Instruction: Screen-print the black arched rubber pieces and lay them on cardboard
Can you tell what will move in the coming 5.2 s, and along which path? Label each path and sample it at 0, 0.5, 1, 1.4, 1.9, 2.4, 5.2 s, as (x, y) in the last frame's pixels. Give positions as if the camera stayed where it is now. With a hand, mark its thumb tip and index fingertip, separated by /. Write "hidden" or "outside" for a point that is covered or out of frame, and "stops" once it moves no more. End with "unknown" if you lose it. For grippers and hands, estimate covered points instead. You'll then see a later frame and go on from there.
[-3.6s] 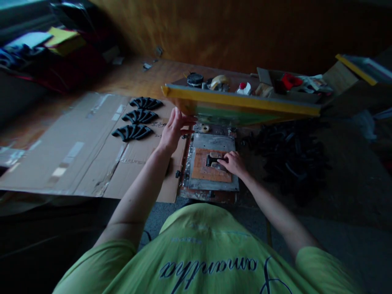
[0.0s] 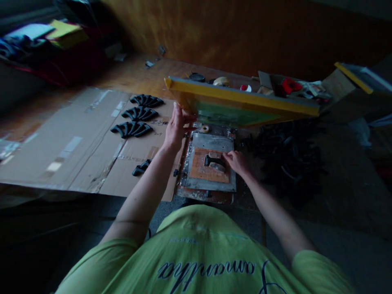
black arched rubber piece: (214, 161) (202, 161) (210, 162) (213, 161) (213, 158) (201, 156) (202, 164)
left hand: (176, 106)/(188, 108) (210, 162)/(214, 168) (217, 166)/(217, 173) (218, 168)/(217, 174) (219, 165)/(216, 172) (207, 158)/(204, 164) unknown
right hand: (226, 153)/(229, 157) (210, 167)/(211, 171) (213, 176)/(214, 179) (214, 176)/(215, 179) (213, 173)/(213, 175) (242, 142)/(241, 143) (244, 147)/(245, 149)

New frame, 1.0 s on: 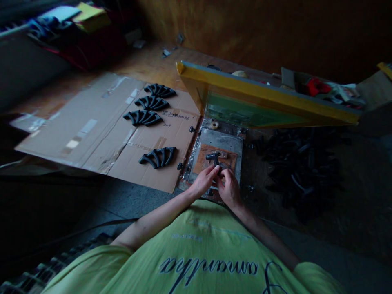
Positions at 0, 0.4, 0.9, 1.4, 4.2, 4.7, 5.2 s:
clear bottle with red cap: hidden hidden hidden (220, 94) hidden (190, 146) (218, 165)
white wiping tissue: hidden hidden hidden hidden (245, 158) (237, 165) (235, 172)
black arched rubber piece: (215, 160) (218, 160) (218, 157) (207, 152) (207, 161) stops
left hand: (222, 166)/(221, 173) (223, 168)/(221, 174) (224, 165)/(220, 171) (212, 156)/(208, 161) unknown
right hand: (216, 175)/(218, 178) (218, 175)/(218, 178) (217, 173)/(217, 174) (252, 143)/(250, 144) (253, 149)/(254, 151) (243, 160)/(242, 159) (241, 168)/(239, 166)

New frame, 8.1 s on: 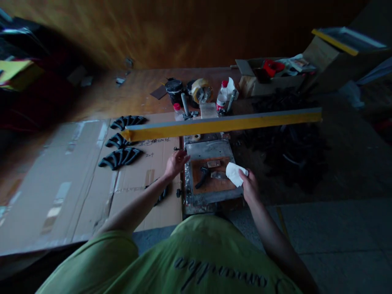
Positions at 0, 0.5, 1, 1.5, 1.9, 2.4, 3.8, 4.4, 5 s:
white wiping tissue: (236, 174) (230, 170) (215, 173) (212, 170) (217, 166) (229, 157) hidden hidden hidden
black arched rubber piece: (203, 176) (208, 177) (209, 181) (211, 180) (212, 179) (215, 175) (241, 164) hidden hidden
black arched rubber piece: hidden hidden hidden hidden hidden hidden hidden (284, 132) (214, 171)
left hand: (189, 157)/(186, 156) (206, 184)/(205, 181) (210, 185)/(208, 184) (209, 185)/(208, 183) (209, 186)/(208, 183) (210, 183)/(210, 179) (241, 169)/(238, 165) unknown
right hand: (239, 170)/(239, 170) (232, 170)/(231, 170) (213, 177)/(217, 176) (211, 172)/(216, 173) (213, 167)/(217, 168) (222, 155)/(229, 156) (256, 162)/(247, 156) (285, 136)/(285, 128) (217, 170)/(211, 168)

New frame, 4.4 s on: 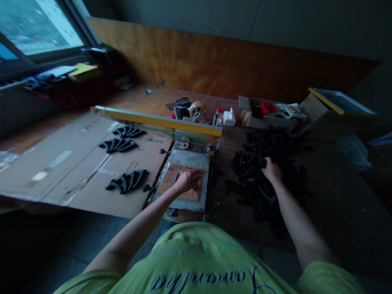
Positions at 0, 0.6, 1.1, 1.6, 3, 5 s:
yellow-edged screen printing frame: (171, 127) (171, 127) (167, 134) (178, 178) (176, 178) (173, 128)
small ink-covered squeegee: (186, 125) (186, 125) (186, 125) (186, 125) (172, 178) hidden
black arched rubber piece: (263, 163) (176, 178) (172, 179) hidden hidden (102, 192)
right hand: (263, 168)/(266, 160) (188, 178)/(184, 175) (171, 191)/(172, 177) (193, 159)/(196, 147) (180, 183)/(179, 184) (196, 178)/(194, 172)

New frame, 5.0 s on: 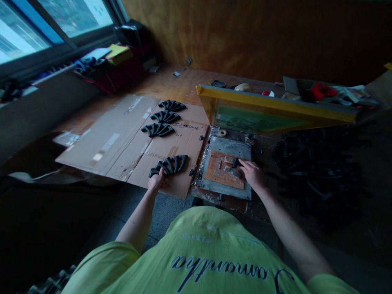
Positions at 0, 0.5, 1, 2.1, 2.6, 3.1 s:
yellow-edged screen printing frame: (260, 109) (260, 109) (260, 109) (255, 125) (228, 165) hidden
small ink-covered squeegee: hidden hidden hidden (244, 110) (233, 148) (232, 161)
black arched rubber piece: (161, 167) (159, 168) (146, 150) (145, 143) stops
nested row of black rubber pieces: (172, 166) (165, 164) (152, 151) (152, 146) stops
black arched rubber piece: (156, 172) (154, 172) (141, 152) (140, 144) stops
black arched rubber piece: (239, 164) (224, 165) (222, 164) (175, 166) stops
left hand: (163, 168)/(165, 179) (185, 169)/(176, 165) (167, 163)/(163, 157) (199, 113)/(211, 121) (206, 164)/(203, 155) unknown
right hand: (241, 167)/(238, 161) (229, 165)/(224, 163) (231, 166)/(224, 163) (251, 162)/(248, 160) (230, 152)/(231, 147) (231, 169)/(229, 169)

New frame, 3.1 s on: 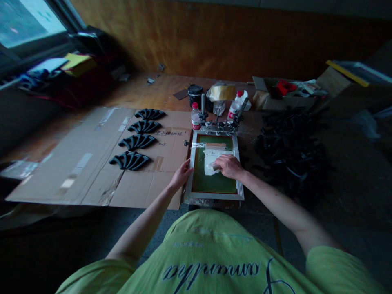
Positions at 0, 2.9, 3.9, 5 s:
yellow-edged screen printing frame: hidden (215, 166) (217, 165) (228, 113)
small ink-covered squeegee: (217, 163) (214, 151) (216, 145) hidden
right hand: (219, 169)/(217, 170) (215, 153)/(214, 146) (217, 147)/(215, 134) (265, 179)/(258, 177)

